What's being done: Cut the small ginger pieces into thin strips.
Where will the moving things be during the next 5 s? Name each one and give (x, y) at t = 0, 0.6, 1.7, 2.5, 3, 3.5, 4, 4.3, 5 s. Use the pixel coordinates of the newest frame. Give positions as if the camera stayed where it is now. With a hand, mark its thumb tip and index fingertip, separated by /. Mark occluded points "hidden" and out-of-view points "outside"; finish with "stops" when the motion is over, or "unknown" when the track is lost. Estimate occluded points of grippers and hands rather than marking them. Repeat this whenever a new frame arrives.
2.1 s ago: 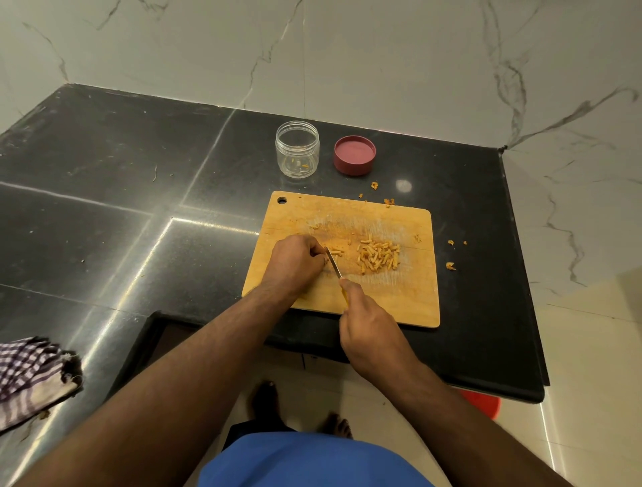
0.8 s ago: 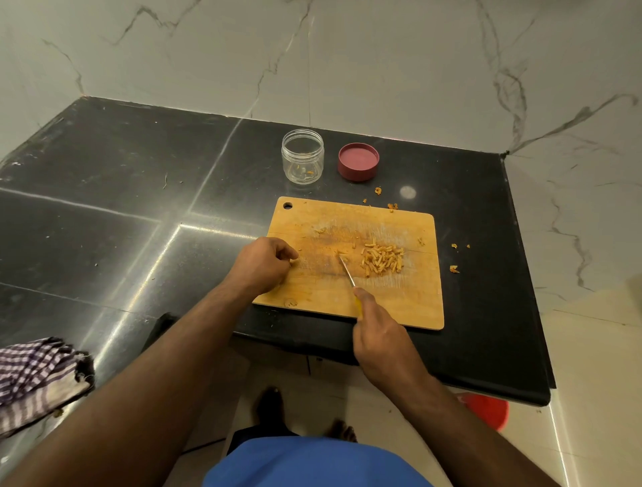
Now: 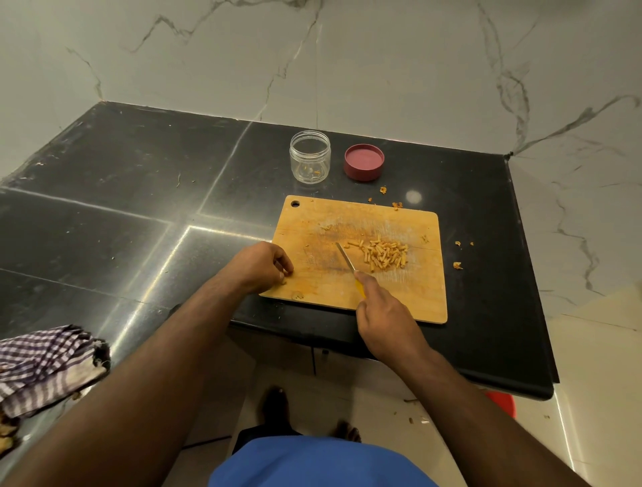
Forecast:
yellow-handled knife: (355, 273) (381, 273) (374, 275) (350, 270) (361, 277) (347, 270) (352, 275) (345, 271) (343, 272)
left hand: (284, 277)/(292, 272) (298, 264)/(303, 261) (329, 247)/(332, 244) (332, 249)/(334, 248) stops
right hand: (365, 298)/(360, 268) (384, 297)/(381, 268) (377, 299)/(375, 269) (355, 297)/(350, 266) (364, 304)/(361, 271) (351, 296)/(347, 265) (353, 302)/(352, 268) (348, 296)/(344, 264) (346, 300)/(343, 267)

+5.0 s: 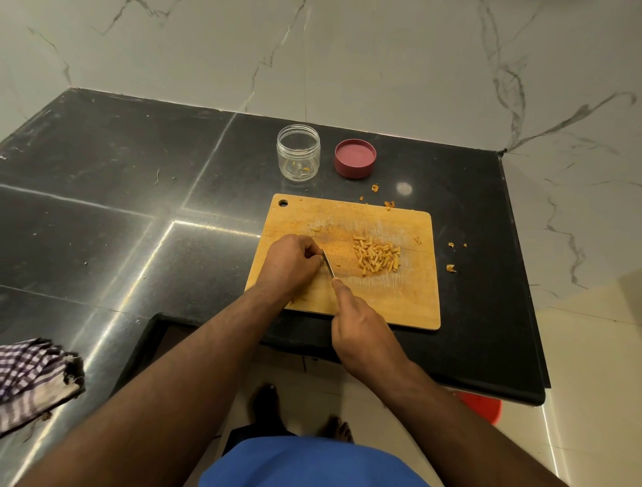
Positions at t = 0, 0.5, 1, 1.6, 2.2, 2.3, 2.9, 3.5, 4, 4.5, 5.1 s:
yellow-handled knife: (334, 278) (344, 286) (336, 290) (332, 278) (345, 286) (329, 285) (367, 296) (366, 294) (368, 288) (349, 281) (358, 282)
small ginger piece: (324, 258) (323, 258) (323, 259) (318, 257) (313, 254) (302, 257) (304, 269) (306, 282) (332, 255) stops
left hand: (318, 253)/(320, 253) (317, 253)/(320, 253) (318, 253)/(319, 254) (316, 253)/(317, 254) (301, 250)/(312, 248) (294, 252)/(304, 249) (286, 290)/(289, 287) (305, 282)/(304, 279) (327, 249)/(332, 247) (323, 253)/(328, 252) (325, 250)/(328, 251)
right hand: (337, 309)/(334, 273) (346, 320)/(343, 283) (341, 325)/(337, 287) (338, 311)/(333, 274) (346, 318)/(343, 280) (335, 316)/(331, 278) (371, 327)/(370, 291) (370, 322)/(368, 286) (371, 313)/(369, 277) (352, 307)/(350, 271) (360, 316)/(357, 279)

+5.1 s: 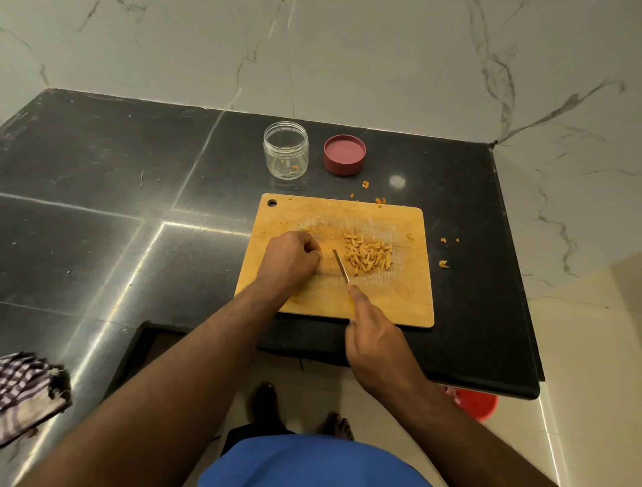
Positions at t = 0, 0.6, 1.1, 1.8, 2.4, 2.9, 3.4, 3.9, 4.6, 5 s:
yellow-handled knife: (349, 283) (335, 282) (335, 280) (335, 280) (341, 287) (332, 281) (331, 279) (339, 294) (372, 290) (376, 281)
right hand: (352, 318)/(348, 279) (338, 312)/(334, 277) (339, 310)/(335, 272) (341, 313)/(336, 275) (346, 320)/(342, 283) (340, 315)/(333, 278) (336, 309)/(331, 273) (347, 326)/(342, 288) (380, 316)/(376, 281) (382, 305)/(381, 271)

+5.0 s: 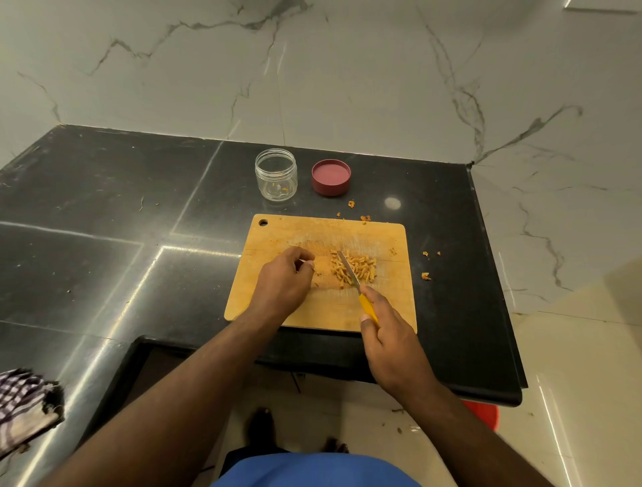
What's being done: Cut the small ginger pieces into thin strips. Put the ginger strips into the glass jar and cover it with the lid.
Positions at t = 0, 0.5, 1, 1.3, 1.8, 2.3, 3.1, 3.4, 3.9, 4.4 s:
yellow-handled knife: (360, 292) (298, 286) (284, 296) stops
clear glass jar: (277, 176) (277, 176) (277, 176) (277, 176) (274, 174) (267, 172) (246, 216) (248, 217) stops
left hand: (309, 260)/(313, 260) (287, 272)/(289, 284) (266, 247)/(260, 255) (250, 235)/(251, 234) (253, 222)/(254, 221) (219, 180)/(238, 200) (209, 190)/(238, 203) (210, 189)/(238, 202) (213, 188)/(240, 201) (217, 188)/(244, 203)
right hand: (364, 314)/(362, 282) (303, 321)/(308, 278) (305, 244)/(308, 214) (279, 189)/(278, 166) (280, 181)/(273, 148) (267, 183)/(266, 180) (265, 246)/(271, 249) (265, 248)/(266, 253) (271, 252)/(265, 250) (257, 251)/(263, 252)

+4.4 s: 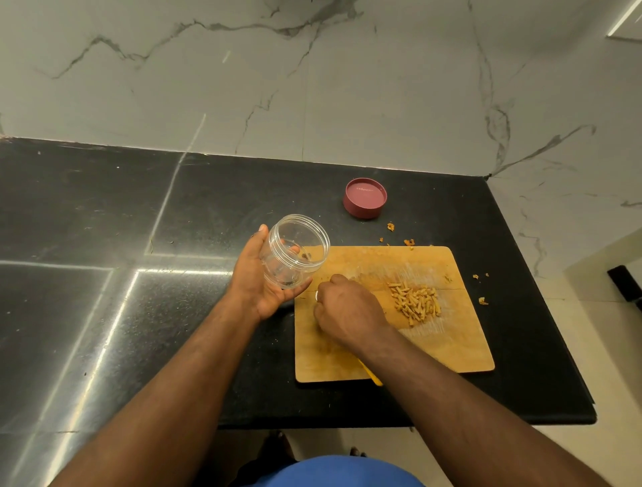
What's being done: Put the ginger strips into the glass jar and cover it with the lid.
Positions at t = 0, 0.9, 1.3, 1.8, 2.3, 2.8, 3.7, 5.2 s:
clear glass jar: (295, 252) (346, 270) (345, 277) (344, 279) (346, 282) (347, 284) (367, 299) (342, 286)
pile of thin ginger strips: (415, 302) (415, 302) (412, 305) (408, 310) (414, 298) (422, 285) (372, 308) (348, 294)
left hand: (268, 228)/(295, 242) (328, 249)/(348, 261) (329, 261)/(349, 269) (332, 266)/(349, 273) (330, 265)/(349, 275) (327, 267)/(347, 275) (358, 275)/(383, 281) (332, 265)/(355, 272)
right hand: (318, 296)/(319, 294) (430, 291)/(410, 280) (397, 309)/(389, 293) (407, 322)/(399, 285) (406, 319)/(391, 305) (411, 299)/(400, 286) (431, 266)/(414, 256) (393, 335)/(380, 325)

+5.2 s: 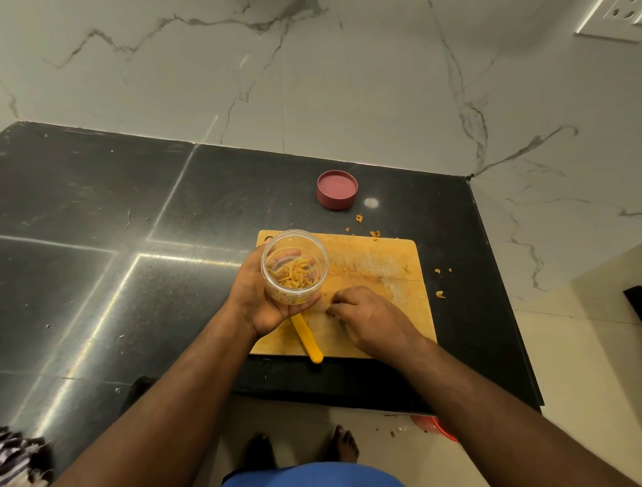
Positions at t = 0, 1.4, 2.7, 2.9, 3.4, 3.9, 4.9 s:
clear glass jar: (294, 267) (306, 270) (294, 264) (288, 265) (291, 266) (302, 264) (300, 270)
right hand: (336, 316)/(327, 307) (371, 267)/(364, 256) (343, 312)/(331, 310) (357, 285)/(348, 279) (340, 302)/(332, 298) (343, 308)/(328, 298) (374, 274)/(371, 266)

